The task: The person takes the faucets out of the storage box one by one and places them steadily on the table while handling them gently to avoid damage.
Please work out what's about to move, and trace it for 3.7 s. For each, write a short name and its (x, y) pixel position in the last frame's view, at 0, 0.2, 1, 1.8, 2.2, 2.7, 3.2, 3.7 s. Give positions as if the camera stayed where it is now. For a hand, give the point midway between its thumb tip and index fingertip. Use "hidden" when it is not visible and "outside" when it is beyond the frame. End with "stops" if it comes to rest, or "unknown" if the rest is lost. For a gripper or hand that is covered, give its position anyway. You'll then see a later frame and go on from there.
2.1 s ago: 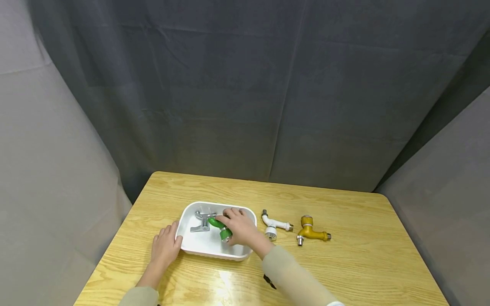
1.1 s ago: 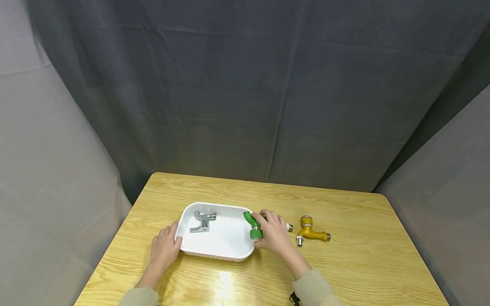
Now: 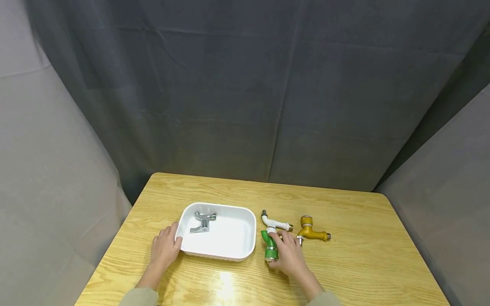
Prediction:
green faucet: (271, 245) (270, 248) (269, 252) stops
right hand: (274, 245) (274, 248) (273, 252) (274, 253) (273, 254) (272, 249) (266, 228) (250, 219)

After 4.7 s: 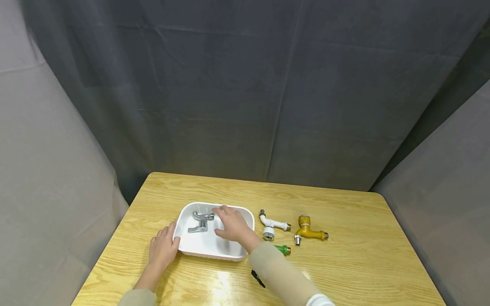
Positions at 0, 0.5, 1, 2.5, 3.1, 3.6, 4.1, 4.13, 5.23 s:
chrome faucet: (202, 221) (202, 221) (202, 221) (201, 221) (200, 221) (203, 225) (205, 229) (205, 229) (207, 232)
right hand: (222, 218) (216, 220) (211, 221) (204, 223) (205, 224) (206, 225) (208, 227) (208, 228) (212, 229)

